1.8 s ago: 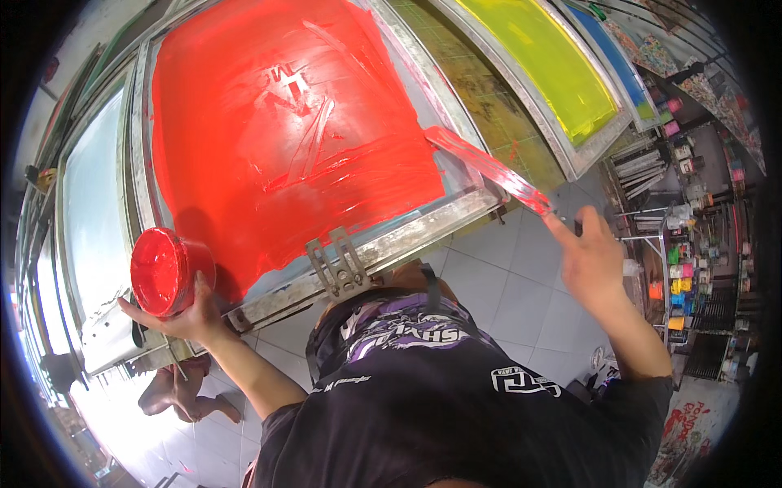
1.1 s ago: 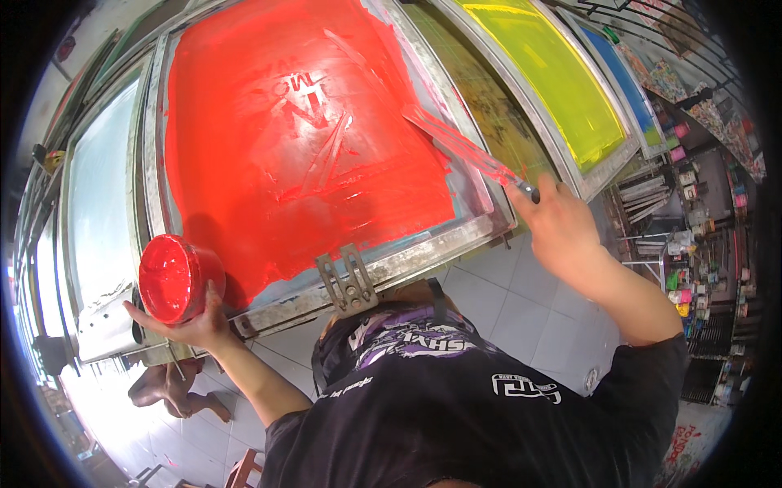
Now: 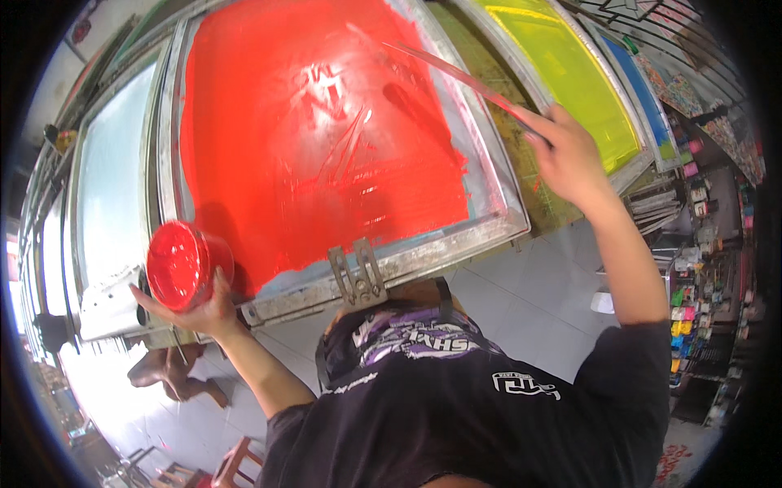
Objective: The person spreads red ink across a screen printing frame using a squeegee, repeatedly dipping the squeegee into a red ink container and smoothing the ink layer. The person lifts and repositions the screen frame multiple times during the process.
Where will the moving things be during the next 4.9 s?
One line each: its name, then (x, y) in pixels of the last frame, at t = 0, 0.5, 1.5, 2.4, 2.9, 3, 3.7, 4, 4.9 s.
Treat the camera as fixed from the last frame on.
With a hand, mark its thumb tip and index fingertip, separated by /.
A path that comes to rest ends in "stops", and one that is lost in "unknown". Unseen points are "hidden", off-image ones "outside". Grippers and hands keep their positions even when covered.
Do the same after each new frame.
red ink container: (188, 266) (187, 263) (188, 267) (186, 256) (156, 246) (155, 251) (266, 214) (266, 236) (190, 347)
long ink-covered spatula: (474, 88) (544, 188) (455, 163) (327, 136) (328, 207) (354, 224) (441, 171) (514, 178) (513, 83)
left hand: (218, 266)/(136, 281) (216, 261)/(135, 276) (219, 267)/(138, 285) (223, 258)/(138, 282) (208, 238)/(97, 283) (215, 243)/(95, 297) (319, 210)/(165, 255) (321, 230)/(170, 285) (211, 359)/(153, 369)
right hand: (535, 140)/(515, 111) (628, 226)/(602, 209) (562, 159)/(518, 155) (447, 152)/(402, 143) (488, 230)/(445, 214) (503, 233)/(460, 219) (577, 185)/(549, 185) (614, 188)/(594, 183) (554, 179)/(546, 147)

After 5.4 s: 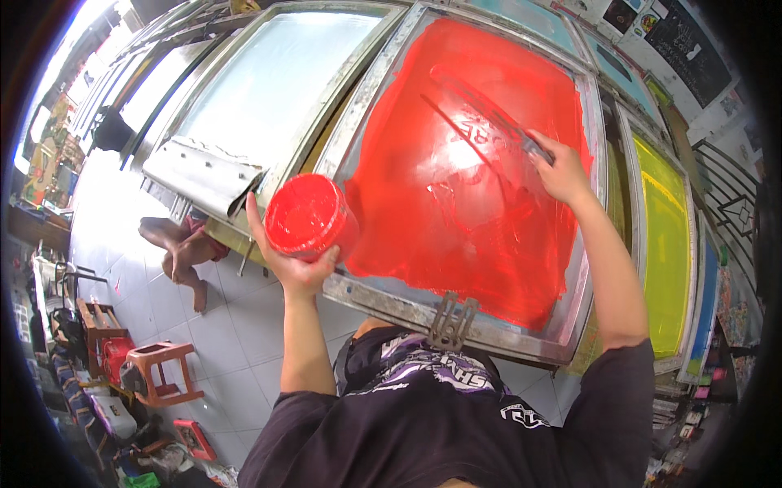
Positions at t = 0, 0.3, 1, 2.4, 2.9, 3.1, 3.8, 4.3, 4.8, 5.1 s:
red ink container: (310, 218) (301, 220) (303, 245) (306, 237) (297, 234) (304, 241) stops
long ink-covered spatula: (494, 113) (472, 103) (545, 175) (588, 269) (600, 321) (599, 344) (583, 339) (570, 335) (559, 331) (543, 330)
left hand: (335, 246)/(251, 195) (324, 246)/(245, 199) (325, 272)/(243, 223) (318, 261)/(257, 217) (300, 253)/(263, 216) (307, 258)/(278, 224) (305, 266)/(273, 235) (312, 274)/(260, 225) (310, 274)/(261, 224) (308, 262)/(266, 224)
right hand: (534, 155)/(530, 134) (512, 134)/(505, 113) (589, 246)/(587, 217) (604, 330)/(608, 306) (641, 360)/(644, 336) (646, 370)/(649, 346) (629, 363)/(628, 341) (618, 360)/(616, 338) (612, 357)/(608, 334) (598, 355)/(593, 330)

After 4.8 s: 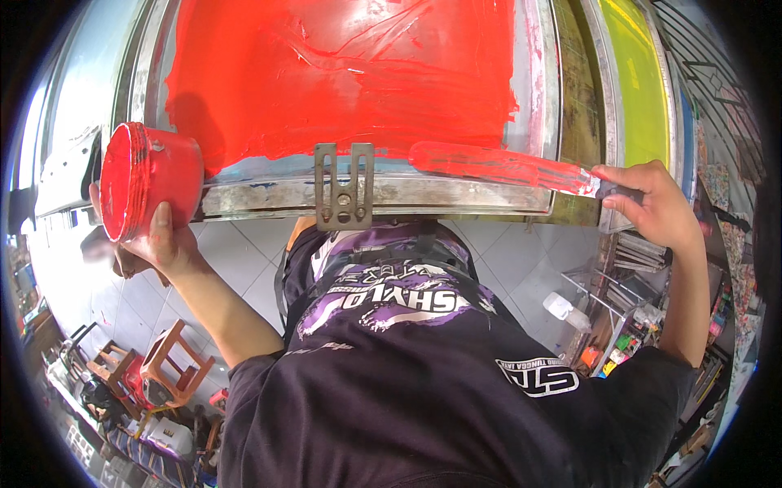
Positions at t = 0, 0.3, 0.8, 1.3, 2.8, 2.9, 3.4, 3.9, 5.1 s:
red ink container: (150, 181) (149, 178) (148, 176) (151, 173) (229, 43) (226, 40) (242, 49) (217, 44) (150, 96)
long ink-covered spatula: (525, 170) (500, 170) (542, 168) (506, 171) (527, 55) (527, 67) (554, 3) (578, 23) (546, 50)
left hand: (162, 206)/(106, 184) (154, 194)/(108, 182) (158, 195)/(108, 179) (161, 193)/(106, 178) (304, 74)/(100, 51) (302, 71)/(92, 60) (319, 94)/(117, 22) (289, 93)/(102, 30) (195, 119)/(85, 116)
right hand: (610, 206)/(598, 172) (591, 203)/(576, 166) (621, 211)/(611, 177) (594, 207)/(582, 173) (694, 160)/(693, 138) (698, 172)/(698, 152) (718, 117)/(712, 69) (738, 142)/(733, 112) (609, 149)/(601, 111)

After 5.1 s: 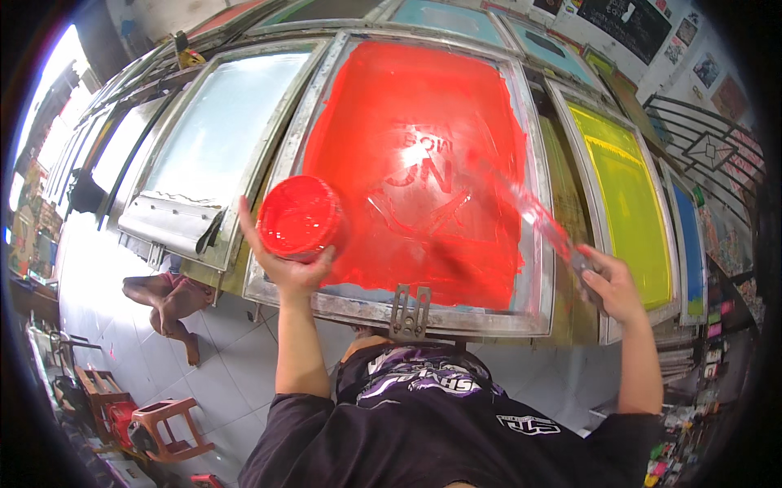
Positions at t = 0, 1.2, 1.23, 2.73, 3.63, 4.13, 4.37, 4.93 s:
red ink container: (301, 218) (287, 233) (288, 233) (499, 270) (639, 436) (654, 444) (670, 437) (667, 434)
long ink-covered spatula: (538, 217) (532, 170) (531, 174) (632, 274) (584, 478) outside outside (643, 483)
left hand: (329, 246)/(243, 200) (315, 267)/(229, 227) (315, 265)/(229, 225) (466, 307)/(403, 200) (613, 438)/(640, 375) (638, 447)/(655, 412) (654, 443)/(670, 415) (654, 440)/(668, 418)
right hand: (584, 274)/(578, 249) (548, 221)/(551, 203) (551, 228)/(553, 209) (612, 322)/(616, 312) outside outside outside outside

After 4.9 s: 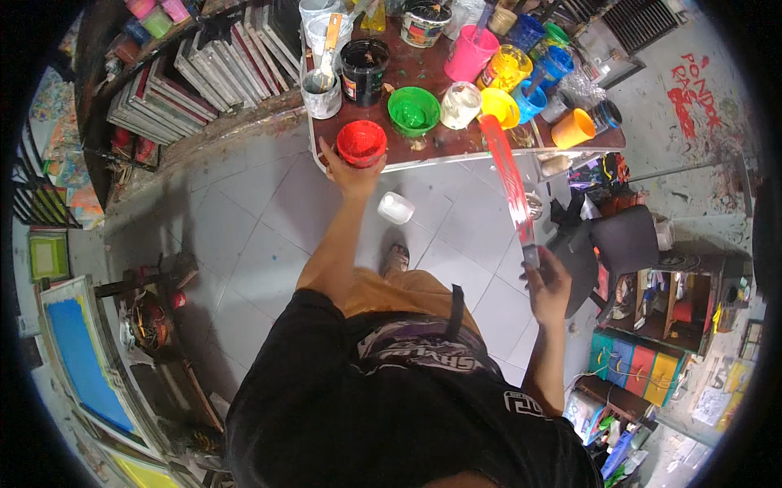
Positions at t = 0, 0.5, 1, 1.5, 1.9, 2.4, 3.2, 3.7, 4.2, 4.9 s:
red ink container: (362, 144) (356, 126) (356, 126) (356, 126) (356, 126) hidden hidden hidden hidden hidden
long ink-covered spatula: (514, 195) (383, 101) (391, 100) (411, 106) (411, 106) hidden hidden hidden hidden hidden
left hand: (384, 158)/(319, 140) (352, 180)/(286, 155) (320, 175)/(270, 145) (312, 143)/(266, 115) (463, 224)/(513, 265) outside outside outside outside unknown
right hand: (529, 266)/(535, 250) (427, 99)/(426, 102) (422, 87)/(420, 86) (525, 199)/(544, 174) (493, 459)/(499, 451) outside outside outside outside unknown

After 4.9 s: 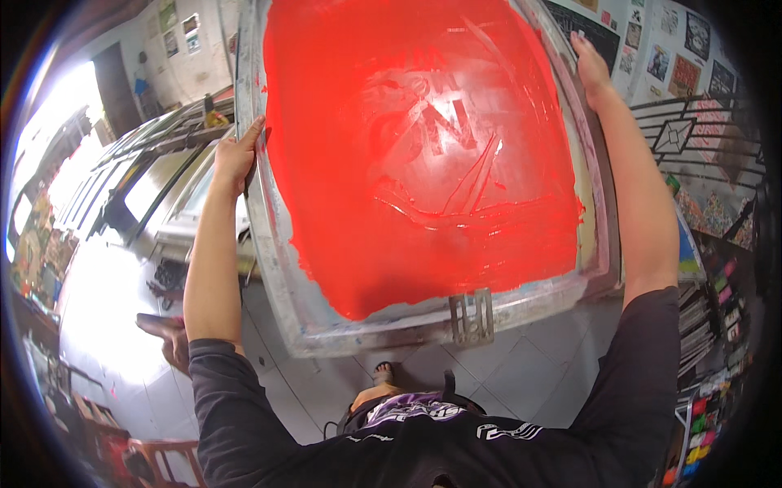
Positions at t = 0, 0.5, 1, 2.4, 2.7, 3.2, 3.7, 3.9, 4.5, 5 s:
red-inked screen printing frame: (422, 140) (284, 151) (266, 298) (506, 308) (413, 284) (391, 295) (396, 309) (373, 329) (317, 332) (338, 341)
left hand: (262, 118)/(262, 144) (252, 283)/(249, 277) (322, 403)/(306, 393) (489, 230)/(404, 269) (150, 292)/(153, 336) (179, 375)/(196, 395) (194, 363)/(206, 361) (177, 350)/(185, 345) (141, 309)/(142, 299) (163, 283)/(172, 272)
right hand: (570, 34)/(575, 36) outside (250, 82)/outside (545, 320)/(532, 325) (504, 331)/(471, 322) (522, 321)/(500, 305) (527, 320)/(506, 305) (526, 311)/(504, 298) (486, 229)/(458, 212) (492, 234)/(468, 225)

